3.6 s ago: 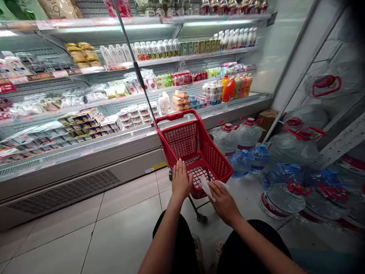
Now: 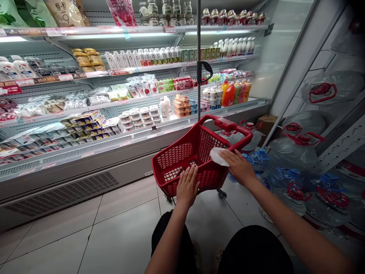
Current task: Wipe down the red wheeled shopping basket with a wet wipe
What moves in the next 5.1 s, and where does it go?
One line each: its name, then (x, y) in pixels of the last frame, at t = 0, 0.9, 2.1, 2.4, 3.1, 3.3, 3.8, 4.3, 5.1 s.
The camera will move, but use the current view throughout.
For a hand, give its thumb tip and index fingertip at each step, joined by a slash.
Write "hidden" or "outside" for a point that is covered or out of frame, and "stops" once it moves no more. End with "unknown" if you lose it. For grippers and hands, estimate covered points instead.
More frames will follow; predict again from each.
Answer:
red wheeled shopping basket: (197, 158) (194, 161) (196, 156) (195, 154) (201, 152) (202, 150) (204, 152) (206, 155) (201, 152)
white wet wipe: (219, 156) (226, 151) (207, 157) (192, 172) (205, 171) (206, 181) (208, 184) (212, 187) (218, 184)
left hand: (198, 182)/(197, 168) (200, 188)/(199, 173) (182, 187)/(180, 172) (187, 189)/(183, 172) (194, 184)/(191, 171) (199, 186)/(197, 170) (189, 187)/(188, 172) (187, 193)/(192, 181) (204, 196)/(208, 178)
right hand: (228, 163)/(218, 153) (231, 160)/(225, 147) (216, 163)/(208, 153) (198, 180)/(189, 169) (206, 179)/(199, 167) (207, 191)/(199, 178) (203, 194)/(198, 179) (204, 196)/(191, 185) (219, 200)/(209, 184)

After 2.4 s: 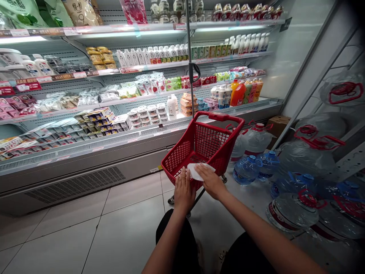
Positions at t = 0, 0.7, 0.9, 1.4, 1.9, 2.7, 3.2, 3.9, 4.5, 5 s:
red wheeled shopping basket: (202, 152) (208, 150) (210, 148) (211, 151) (213, 154) (208, 151) (206, 150) (212, 155) (221, 159) (228, 163)
white wet wipe: (198, 170) (211, 170) (212, 180) (214, 183) (218, 186) (225, 183) (241, 176) (255, 182) (247, 185) (219, 170)
left hand: (193, 187)/(189, 170) (200, 182)/(197, 169) (205, 184)/(204, 168) (194, 184)/(194, 170) (193, 191)/(198, 179) (209, 195)/(215, 177) (221, 190)/(220, 173) (209, 178)/(220, 164) (199, 171)/(209, 159) (209, 176)/(216, 160)
right hand: (204, 179)/(195, 167) (213, 178)/(206, 166) (214, 190)/(205, 177) (209, 193)/(204, 177) (209, 195)/(197, 183) (225, 200)/(215, 183) (240, 187)/(235, 172) (248, 191)/(247, 176) (253, 197)/(249, 180) (218, 181)/(217, 165)

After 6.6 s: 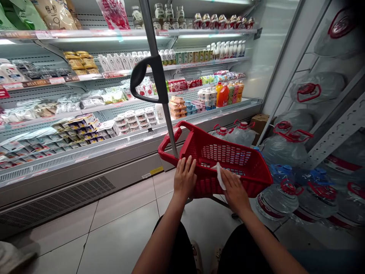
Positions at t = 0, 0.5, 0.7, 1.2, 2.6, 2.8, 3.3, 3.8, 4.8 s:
red wheeled shopping basket: (218, 163) (223, 165) (221, 164) (220, 164) (218, 165) (215, 163) (216, 164) (208, 160) (198, 157)
white wet wipe: (221, 176) (216, 170) (225, 164) (224, 168) (197, 168) (216, 175) (198, 165) (229, 177) (221, 182)
left hand: (191, 172)/(196, 160) (195, 175)/(201, 163) (194, 174)/(199, 162) (193, 175)/(198, 162) (189, 175)/(193, 158) (185, 175)/(189, 156) (184, 171)/(188, 154) (187, 173)/(193, 158) (204, 179)/(201, 164)
right hand: (226, 186)/(221, 171) (221, 173)/(215, 165) (231, 165)/(229, 163) (233, 164)/(225, 152) (203, 175)/(195, 162) (227, 185)/(218, 170) (191, 170)/(185, 158) (236, 185)/(226, 170) (229, 192)/(217, 177)

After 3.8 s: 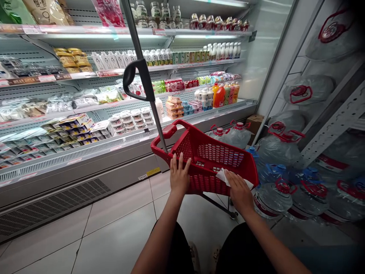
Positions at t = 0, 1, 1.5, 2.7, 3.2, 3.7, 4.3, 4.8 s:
red wheeled shopping basket: (207, 161) (197, 158) (185, 158) (183, 160) (178, 163) (178, 163) (186, 161) (187, 165)
white wet wipe: (228, 178) (220, 183) (205, 189) (207, 186) (190, 197) (179, 185) (197, 165) (193, 175)
left hand: (186, 174)/(192, 159) (203, 180)/(200, 165) (186, 174)/(178, 163) (184, 182)/(176, 170) (175, 190)/(171, 176) (161, 187)/(156, 174) (166, 189)/(162, 176) (182, 190)/(178, 175)
right hand: (235, 185)/(225, 170) (228, 193)/(216, 178) (219, 191)/(204, 182) (216, 190)/(203, 181) (198, 197)/(190, 196) (188, 187)/(175, 182) (207, 169)/(195, 161) (204, 180)/(191, 172)

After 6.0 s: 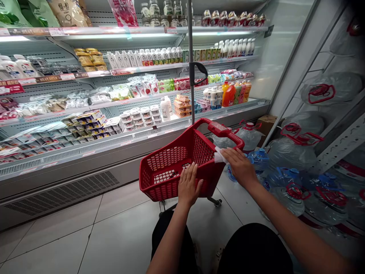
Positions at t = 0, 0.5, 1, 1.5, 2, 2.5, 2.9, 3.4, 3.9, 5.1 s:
white wet wipe: (220, 155) (233, 150) (232, 152) (229, 150) (223, 152) (226, 155) (225, 150) (222, 154) (223, 148) (198, 174)
left hand: (200, 180)/(197, 165) (202, 177)/(199, 162) (208, 179)/(207, 164) (208, 181)/(207, 164) (208, 180)/(207, 164) (209, 180)/(207, 163) (209, 179)/(208, 163) (208, 179)/(208, 163) (189, 183)/(192, 169) (187, 193)/(184, 174)
right hand: (230, 161)/(219, 150) (247, 160)/(235, 146) (226, 161)/(236, 151) (225, 162)/(235, 151) (222, 162)/(228, 150) (222, 165)/(230, 154) (223, 160)/(232, 149) (227, 161)/(220, 149) (233, 154)/(225, 143) (204, 179)/(192, 171)

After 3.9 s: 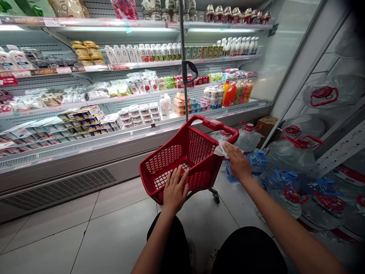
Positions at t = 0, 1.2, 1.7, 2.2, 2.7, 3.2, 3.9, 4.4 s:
red wheeled shopping basket: (185, 162) (187, 158) (194, 154) (203, 156) (202, 154) (204, 158) (209, 161) (209, 162)
white wet wipe: (222, 149) (195, 175) (204, 183) (234, 181) (219, 189) (244, 180) (225, 176) (232, 173)
left hand: (186, 183)/(189, 170) (183, 194)/(181, 175) (191, 185)/(187, 170) (199, 188)/(200, 174) (208, 189)/(209, 177) (199, 173)/(202, 162) (207, 180)/(212, 167) (193, 170)/(195, 157)
right hand: (232, 156)/(224, 144) (201, 181)/(189, 172) (208, 193)/(197, 179) (236, 190)/(231, 175) (216, 199)/(209, 184) (250, 189)/(243, 175) (226, 186)/(219, 170) (232, 179)/(228, 164)

